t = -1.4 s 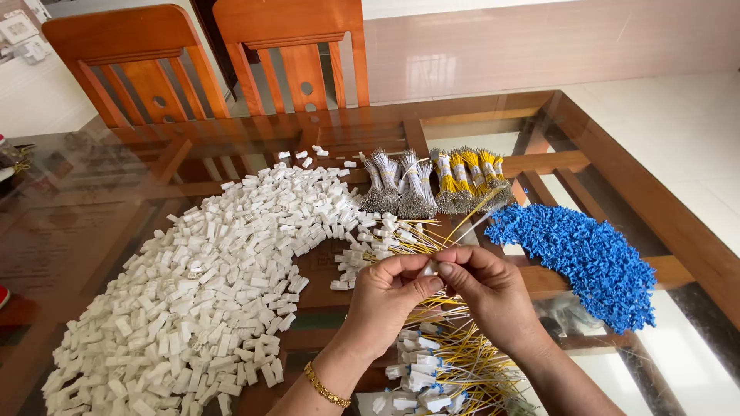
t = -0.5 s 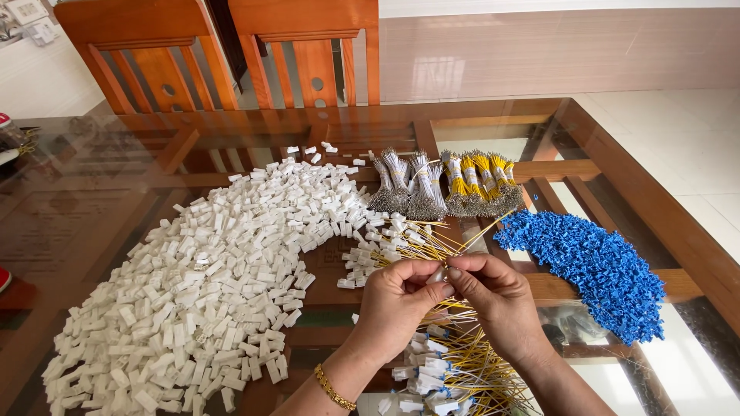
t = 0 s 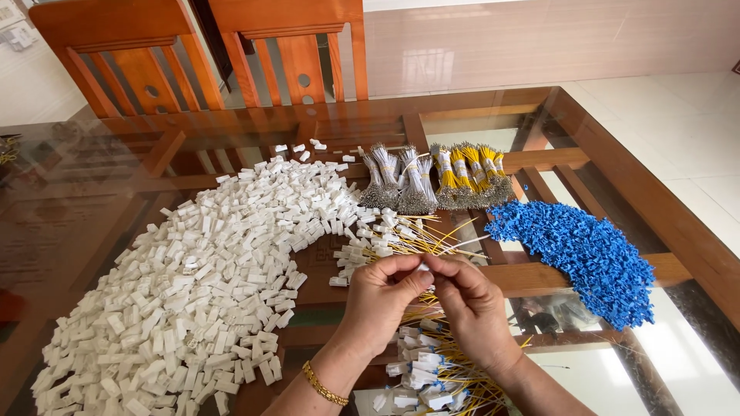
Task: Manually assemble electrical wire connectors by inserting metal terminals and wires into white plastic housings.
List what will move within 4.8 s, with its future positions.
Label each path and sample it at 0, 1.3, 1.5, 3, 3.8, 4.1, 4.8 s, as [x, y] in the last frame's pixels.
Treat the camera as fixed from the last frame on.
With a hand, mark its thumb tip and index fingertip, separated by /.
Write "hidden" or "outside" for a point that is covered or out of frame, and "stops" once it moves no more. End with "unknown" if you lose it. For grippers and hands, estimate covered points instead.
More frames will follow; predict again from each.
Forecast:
white connector with yellow and white wires: hidden hidden [364, 257] [413, 256] [424, 260] [421, 259] [437, 329]
small blue plastic clip: hidden hidden hidden hidden hidden [423, 255] [442, 330]
left hand: [428, 281]/[427, 262] [354, 258]/[361, 235] [355, 260]/[361, 247] [413, 272]/[414, 260] [428, 281]/[428, 270] [422, 278]/[423, 264] [435, 342]/[438, 331]
right hand: [437, 283]/[423, 259] [530, 231]/[530, 232] [528, 220]/[519, 216] [447, 262]/[437, 256] [435, 268]/[426, 255] [430, 273]/[417, 250] [513, 237]/[512, 231]

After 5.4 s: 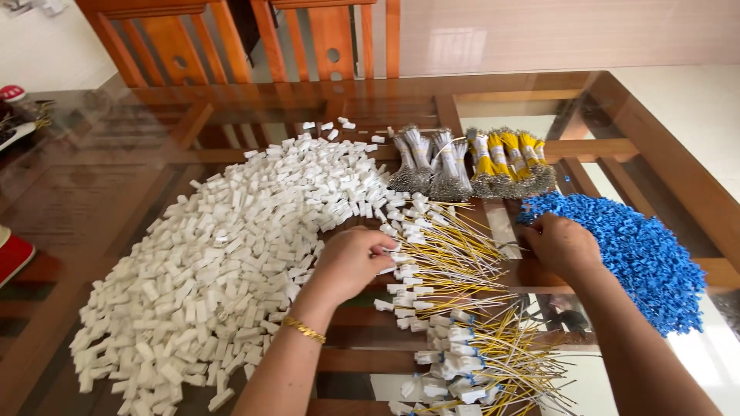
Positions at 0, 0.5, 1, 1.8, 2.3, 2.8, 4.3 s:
white connector with yellow and white wires: [391, 248] [393, 250] [411, 242] [415, 224] [444, 222] [462, 247] hidden
left hand: [391, 266]/[395, 251] [392, 256]/[391, 249] [405, 251]/[413, 244] [413, 234]/[409, 230] [450, 236]/[441, 221] [457, 261]/[455, 250] [422, 256]/[429, 248]
right hand: [527, 235]/[535, 234] [558, 220]/[555, 210] [482, 251]/[477, 243] [507, 230]/[505, 225] [468, 245]/[467, 236] [473, 249]/[465, 238] [566, 238]/[576, 243]

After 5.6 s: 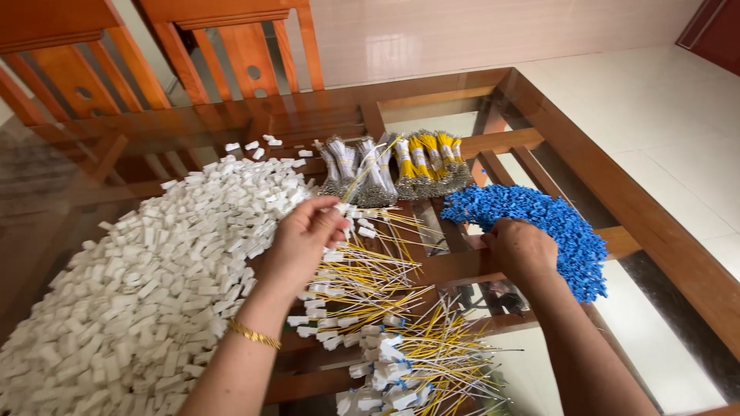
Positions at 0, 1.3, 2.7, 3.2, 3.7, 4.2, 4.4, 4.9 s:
white connector with yellow and white wires: [345, 206] [374, 253] hidden hidden hidden hidden hidden hidden
white connector with yellow and white wires: hidden hidden [368, 223] [370, 231] [388, 252] [380, 253] [382, 249] [395, 326]
small blue plastic clip: hidden hidden hidden hidden hidden hidden [386, 246] [402, 324]
left hand: [333, 211]/[338, 202] [375, 265]/[381, 253] [359, 235]/[362, 231] [359, 237]/[376, 228] [389, 273]/[398, 249] [381, 268]/[390, 249] [380, 267]/[391, 247] [387, 359]/[398, 323]
right hand: [487, 239]/[499, 240] [384, 271]/[371, 246] [443, 230]/[442, 218] [410, 245]/[403, 236] [398, 257]/[391, 245] [387, 268]/[376, 248] [405, 259]/[389, 244] [464, 228]/[470, 228]

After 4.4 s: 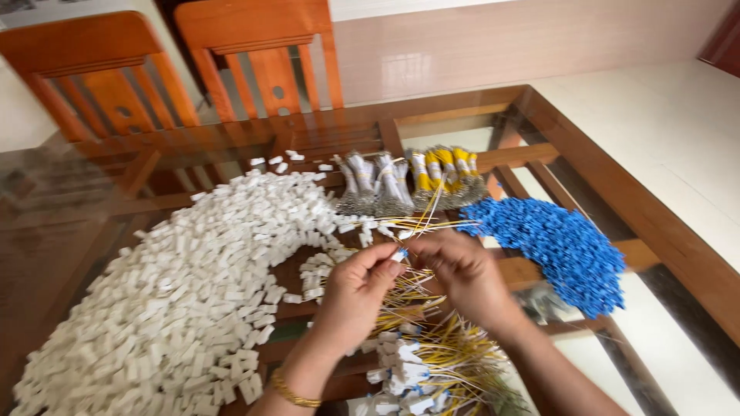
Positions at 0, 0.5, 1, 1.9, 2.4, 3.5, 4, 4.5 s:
white connector with yellow and white wires: [400, 253] [413, 328] hidden hidden hidden hidden hidden hidden
small blue plastic clip: [404, 250] [419, 326] hidden hidden hidden hidden hidden hidden
left hand: [398, 270]/[409, 251] [405, 359]/[416, 325] [402, 231]/[397, 229] [396, 272]/[401, 268] [393, 268]/[396, 252] [384, 302]/[394, 290] [380, 228]/[384, 232] [383, 244]/[377, 236]
right hand: [421, 263]/[406, 248] [477, 236]/[483, 236] [477, 228]/[485, 227] [401, 257]/[392, 258] [396, 256]/[382, 246] [487, 241]/[495, 238] [471, 224]/[470, 217] [410, 243]/[403, 236]

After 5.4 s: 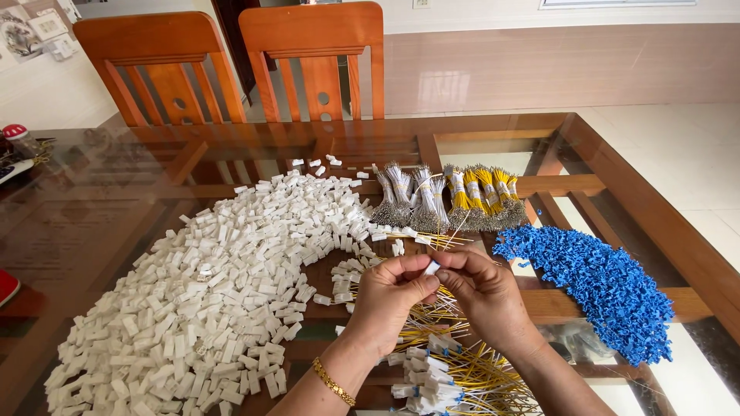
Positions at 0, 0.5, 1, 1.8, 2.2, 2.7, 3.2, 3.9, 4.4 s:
white connector with yellow and white wires: hidden hidden hidden [407, 236] [420, 250] [436, 268] [429, 261] [429, 277] [428, 267]
left hand: [434, 284]/[433, 263] [434, 290]/[441, 268] [427, 304]/[437, 294] [400, 240]/[400, 241] [427, 260]/[425, 249] [444, 285]/[445, 275] [432, 276]/[436, 261] [426, 289]/[434, 283] [430, 286]/[429, 267]
right hand: [438, 276]/[431, 261] [504, 242]/[492, 235] [521, 266]/[524, 263] [489, 247]/[478, 241] [466, 260]/[457, 255] [444, 269]/[435, 263] [440, 276]/[427, 257] [433, 296]/[428, 282] [453, 271]/[446, 262]

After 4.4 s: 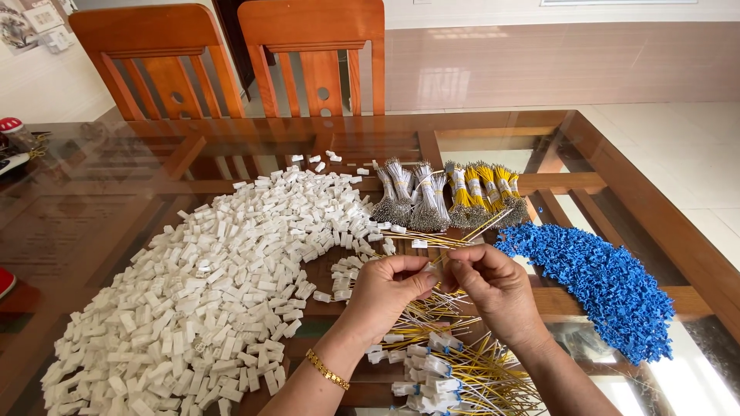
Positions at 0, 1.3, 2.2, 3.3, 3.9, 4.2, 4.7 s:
white connector with yellow and white wires: hidden hidden hidden [429, 246] [436, 264] [436, 268] [429, 265]
small blue plastic clip: hidden [439, 263] [427, 251] hidden hidden hidden hidden
left hand: [432, 284]/[431, 266] [437, 282]/[440, 268] [426, 269]/[431, 253] [425, 251]/[426, 246] [448, 283]/[448, 263] [442, 286]/[445, 261] [432, 277]/[437, 260]
right hand: [455, 269]/[448, 261] [444, 272]/[435, 258] [478, 253]/[473, 225] [506, 265]/[515, 263] [451, 269]/[443, 258] [452, 272]/[447, 259] [441, 282]/[427, 257]

